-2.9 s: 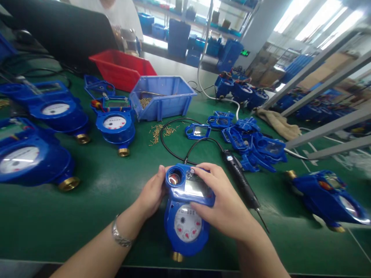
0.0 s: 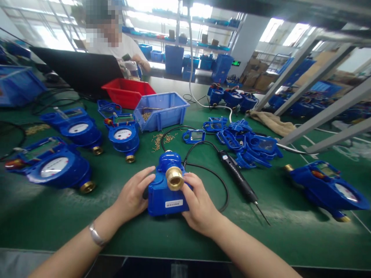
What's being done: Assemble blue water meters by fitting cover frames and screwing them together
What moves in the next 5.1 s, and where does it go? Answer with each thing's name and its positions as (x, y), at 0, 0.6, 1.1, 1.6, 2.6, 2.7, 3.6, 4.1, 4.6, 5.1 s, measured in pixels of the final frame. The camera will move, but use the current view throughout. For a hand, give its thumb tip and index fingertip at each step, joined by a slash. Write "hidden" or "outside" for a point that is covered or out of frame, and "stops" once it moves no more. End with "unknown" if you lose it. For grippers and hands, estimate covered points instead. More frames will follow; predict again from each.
blue water meter: (169, 188) (169, 190) (173, 192) (171, 189) (152, 172) stops
small brass screws: hidden hidden hidden hidden hidden hidden (175, 158) (163, 166) (180, 170) (181, 179)
left hand: (154, 191)/(154, 173) (160, 189)/(166, 187) (164, 193)/(169, 186) (165, 187)/(172, 185) (147, 174)/(152, 173) (147, 173)/(154, 172) (147, 175)/(155, 172) (147, 174)/(155, 173) (147, 178)/(147, 177) (149, 179)/(148, 177)
right hand: (186, 203)/(177, 181) (182, 211)/(182, 198) (216, 185)/(215, 183) (176, 200)/(175, 198) (168, 143)/(170, 139) (166, 142)/(168, 138) (173, 154)/(177, 158) (169, 169)/(166, 168) (182, 172)/(186, 166) (183, 177)/(185, 175)

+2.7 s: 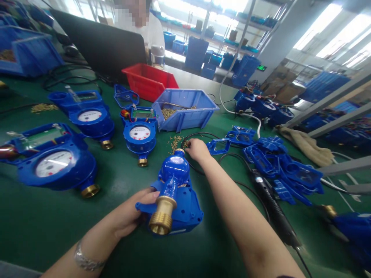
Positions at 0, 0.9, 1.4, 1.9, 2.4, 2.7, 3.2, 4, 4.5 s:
small brass screws: hidden (198, 176) (185, 188) (204, 193) (202, 206) (200, 209) (196, 215) hidden hidden
left hand: (166, 197)/(173, 193) (166, 199)/(172, 190) (167, 198)/(172, 191) (165, 203)/(163, 199) (166, 203)/(165, 200) (163, 203)/(163, 199) (166, 204)/(166, 199) (166, 196)/(171, 190) (165, 198)/(171, 192)
right hand: (184, 148)/(186, 143) (198, 172)/(200, 176) (192, 193)/(189, 191) (206, 198)/(210, 189) (206, 204)/(208, 200) (214, 203)/(208, 196) (199, 215)/(193, 217) (186, 145)/(188, 142) (202, 181)/(200, 180)

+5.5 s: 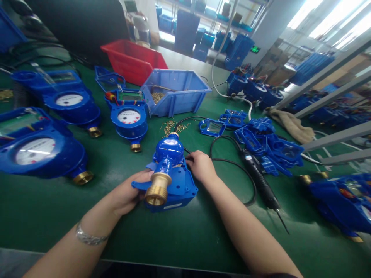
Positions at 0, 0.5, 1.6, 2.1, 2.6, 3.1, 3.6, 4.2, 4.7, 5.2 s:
blue water meter: (169, 175) (173, 177) (188, 191) (199, 194) (199, 195) (199, 195) (202, 197) stops
black electric screwdriver: (260, 180) (260, 180) (254, 170) (274, 176) (364, 200) (311, 152) (280, 147) (271, 152) (340, 172) (358, 218)
left hand: (161, 179)/(160, 177) (172, 180)/(175, 179) (183, 191)/(185, 191) (193, 194)/(196, 190) (195, 194)/(198, 189) (195, 194)/(199, 187) (199, 195)/(197, 186) (200, 193)/(194, 183) (198, 200)/(196, 189) (195, 199)/(194, 189)
right hand: (184, 158)/(185, 158) (198, 196)/(194, 198) (255, 177)/(260, 163) unknown

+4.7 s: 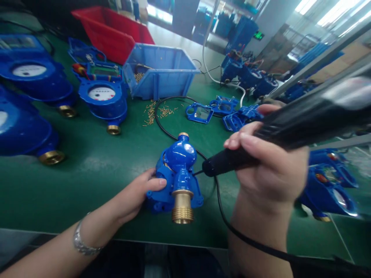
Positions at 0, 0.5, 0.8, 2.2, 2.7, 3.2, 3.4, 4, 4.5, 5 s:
blue water meter: (177, 178) (178, 179) (180, 180) (182, 181) (193, 183) (197, 181) (195, 175) (197, 173) (197, 181) (197, 181)
black electric screwdriver: (293, 127) (302, 176) (280, 189) (236, 228) (259, 223) (306, 215) (289, 195) (255, 182) (284, 190) hidden
left hand: (170, 178)/(175, 170) (168, 178)/(173, 171) (171, 181)/(170, 171) (181, 180)/(181, 174) (186, 181)/(185, 173) (192, 179)/(190, 171) (193, 182)/(190, 169) (190, 180)/(186, 168) (165, 145)/(163, 142) (151, 130)/(152, 132)
right hand: (241, 140)/(261, 111) (243, 181)/(262, 159) (240, 186)/(259, 169) (222, 248)/(191, 218) unknown

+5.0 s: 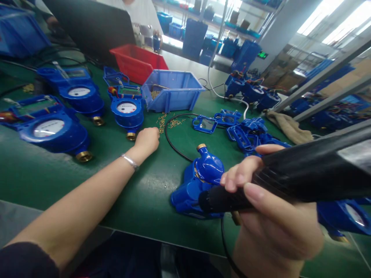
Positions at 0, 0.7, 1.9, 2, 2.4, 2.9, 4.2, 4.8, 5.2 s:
blue water meter: (201, 183) (201, 183) (207, 188) (206, 188) (207, 187) (191, 183) (182, 188) (192, 194) (194, 194)
black electric screwdriver: (287, 178) (299, 188) (245, 147) (243, 147) (250, 143) (353, 167) (252, 191) stops
left hand: (162, 138)/(163, 140) (200, 180)/(196, 182) (198, 185)/(188, 174) (198, 184)/(188, 173) (198, 184)/(187, 173) (181, 184)/(173, 177) (201, 184)/(203, 181) (190, 190)/(192, 181) (199, 191)/(197, 182)
right hand: (246, 183)/(267, 149) (333, 182)/(348, 143) (217, 156)/(233, 136) (216, 156)/(232, 136) (215, 156)/(230, 134) outside/(361, 130) (192, 203)/(191, 172) (208, 186)/(200, 171) (209, 184)/(201, 171)

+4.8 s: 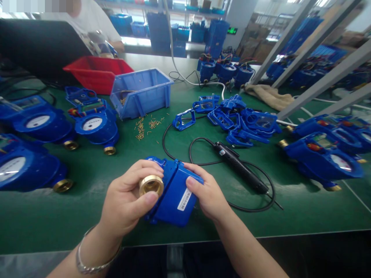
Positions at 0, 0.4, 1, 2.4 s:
blue water meter: (170, 192) (170, 191) (169, 191) (189, 199)
left hand: (159, 189)/(163, 179) (164, 188)/(166, 178) (163, 194)/(166, 179) (156, 237)/(147, 230)
right hand: (184, 178)/(180, 165) (186, 176)/(181, 164) (186, 177)/(181, 165) (212, 195)/(195, 177)

